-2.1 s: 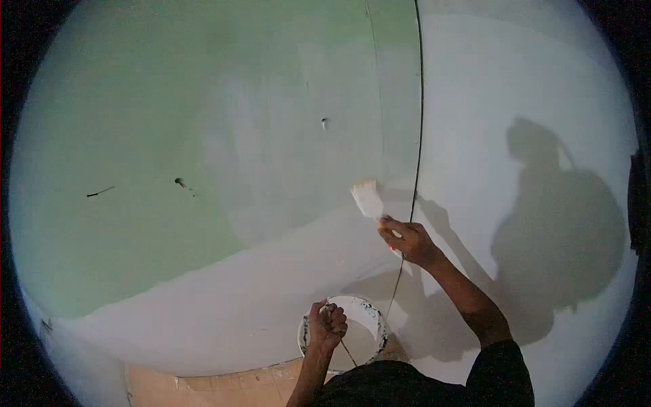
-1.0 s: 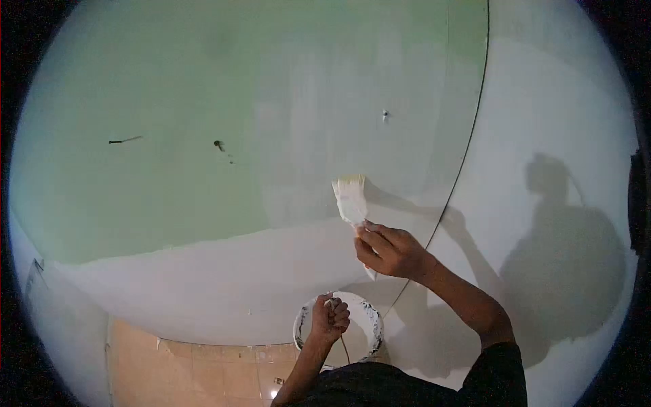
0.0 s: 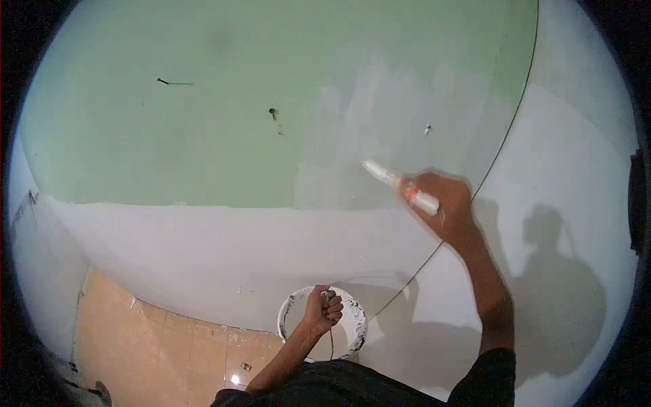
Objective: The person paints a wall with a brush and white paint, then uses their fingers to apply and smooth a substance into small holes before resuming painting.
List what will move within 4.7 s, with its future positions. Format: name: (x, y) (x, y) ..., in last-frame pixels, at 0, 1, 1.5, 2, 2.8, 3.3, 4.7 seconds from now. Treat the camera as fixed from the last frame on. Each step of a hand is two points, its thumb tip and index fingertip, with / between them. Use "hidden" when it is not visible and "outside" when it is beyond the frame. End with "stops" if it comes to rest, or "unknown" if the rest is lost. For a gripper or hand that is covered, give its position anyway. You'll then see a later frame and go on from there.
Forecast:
white paintbrush: (397, 183) (409, 85) (345, 188) (405, 36) (389, 169) (400, 148) (349, 243)
right hand: (408, 199)/(408, 185) (419, 98)/(421, 86) (346, 220)/(347, 216) (415, 41)/(418, 33) (398, 180)/(396, 168) (399, 184)/(399, 175) (360, 254)/(359, 246)

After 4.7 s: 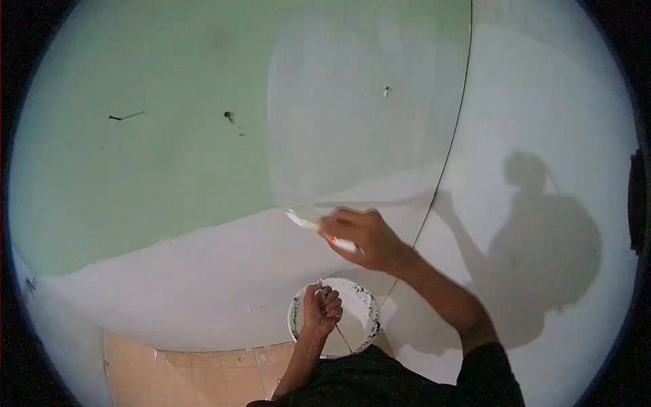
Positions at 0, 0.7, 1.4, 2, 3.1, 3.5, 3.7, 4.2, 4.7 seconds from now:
white paintbrush: (317, 228) (270, 160) (300, 67) (364, 195) (348, 264) (356, 318) (355, 324) (355, 300) (358, 315)
white paint bucket: (334, 318) (322, 323) (321, 322) (327, 319) (328, 316) (327, 307) stops
left hand: (319, 284)/(322, 295) (318, 285)/(319, 298) (319, 284)/(320, 296) (320, 284)/(321, 297) (320, 284)/(322, 297) (325, 279)/(328, 290) (327, 279)/(329, 290) (324, 278)/(326, 287) (317, 266)/(319, 278)
right hand: (331, 235)/(328, 228) (295, 189)/(298, 189) (358, 91)/(362, 75) (376, 203)/(380, 191) (356, 266)/(359, 258) (358, 319)/(356, 311) (353, 326)/(351, 321) (347, 299)/(347, 294) (319, 155)/(319, 146)

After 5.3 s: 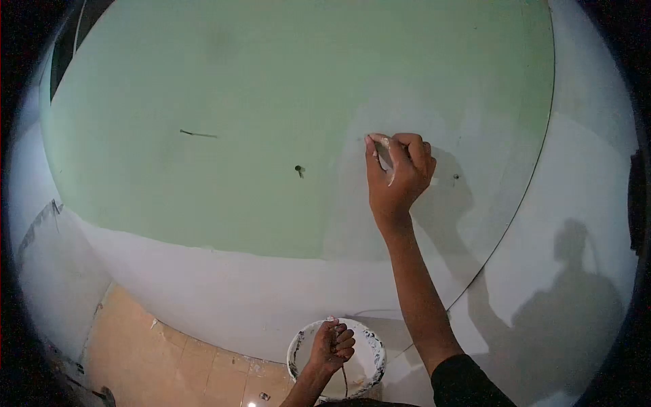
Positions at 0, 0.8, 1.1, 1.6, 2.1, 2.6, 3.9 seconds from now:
right hand: (370, 143)/(377, 139) (366, 146)/(374, 145) (356, 160)/(362, 157) (362, 146)/(368, 143) (379, 174)/(386, 169) (433, 330)/(433, 322) (336, 193)/(344, 152)

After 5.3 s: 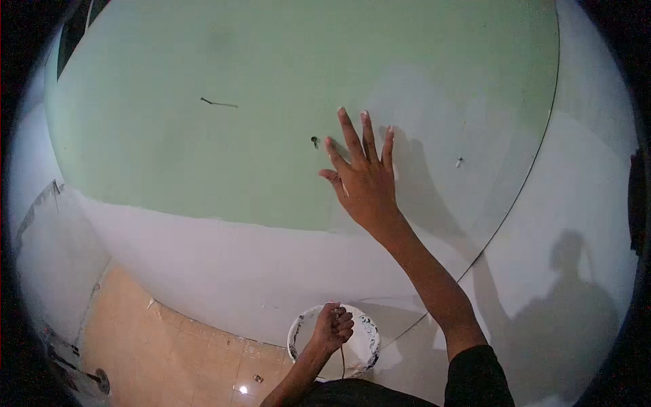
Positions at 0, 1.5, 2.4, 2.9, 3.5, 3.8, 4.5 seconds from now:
white paintbrush: (353, 363) (353, 363) hidden hidden hidden hidden (318, 326)
white paint bucket: (334, 344) (326, 336) (331, 327) (329, 328) (323, 324) (324, 327) (303, 321)
left hand: (338, 302)/(334, 316) (335, 301)/(330, 313) (334, 299)/(334, 310) (332, 300)/(333, 311) (327, 300)/(331, 311) (326, 304)/(329, 315) (319, 311)/(326, 324)
right hand: (327, 169)/(338, 131) (320, 270)/(320, 250) (353, 360)/(355, 356) (338, 354)/(338, 349) (324, 346)/(323, 342) (337, 335)/(337, 334) (326, 340)/(326, 326)

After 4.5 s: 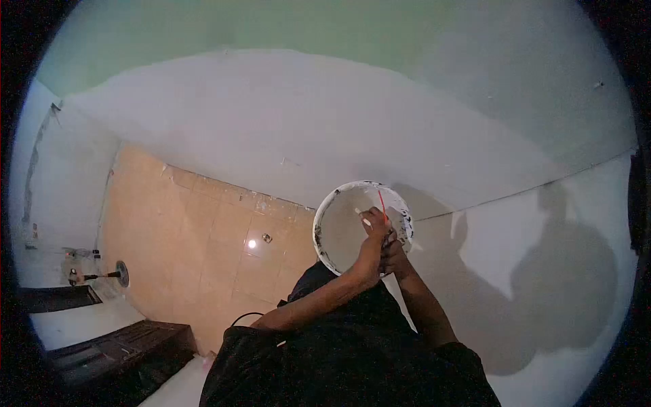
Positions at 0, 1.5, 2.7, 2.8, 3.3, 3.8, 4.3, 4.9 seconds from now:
white paintbrush: (364, 219) (363, 212) (357, 225) (356, 225) (357, 234) (352, 231) (354, 220) (350, 232)
white paint bucket: (362, 230) (359, 217) (353, 213) (354, 216) (352, 216) stops
left hand: (385, 221)/(389, 239) (380, 210)/(389, 225) (380, 208)/(383, 219) (377, 209)/(381, 220) (383, 215)/(385, 231) (364, 221)/(383, 221) (378, 212)/(379, 229) (380, 217)/(386, 227)
right hand: (365, 229)/(368, 212) (365, 225)/(371, 214) (367, 236)/(369, 227) (365, 235)/(369, 222) (354, 245)/(356, 233) (351, 241)/(352, 230) (355, 216)/(359, 211) (347, 231)/(347, 223)

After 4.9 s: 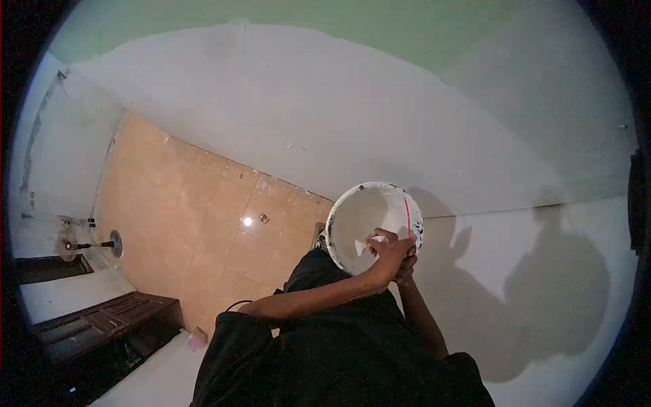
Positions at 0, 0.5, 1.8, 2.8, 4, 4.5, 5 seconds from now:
white paintbrush: (368, 243) (356, 241) (369, 242) hidden (438, 259) (586, 245) hidden
white paint bucket: (374, 230) (368, 229) (383, 231) (407, 231) (403, 247) (409, 236) (425, 238)
left hand: (407, 238)/(410, 248) (404, 244)/(399, 258) (407, 235)/(412, 245) (415, 220)/(414, 236) (422, 186)/(423, 206) (416, 178)/(417, 201) (427, 188)/(424, 213)
right hand: (364, 241)/(365, 232) (357, 245)/(351, 233) (379, 249)/(380, 234) (382, 237)/(383, 228) (435, 266)/(440, 258) (565, 274)/(578, 270) unknown

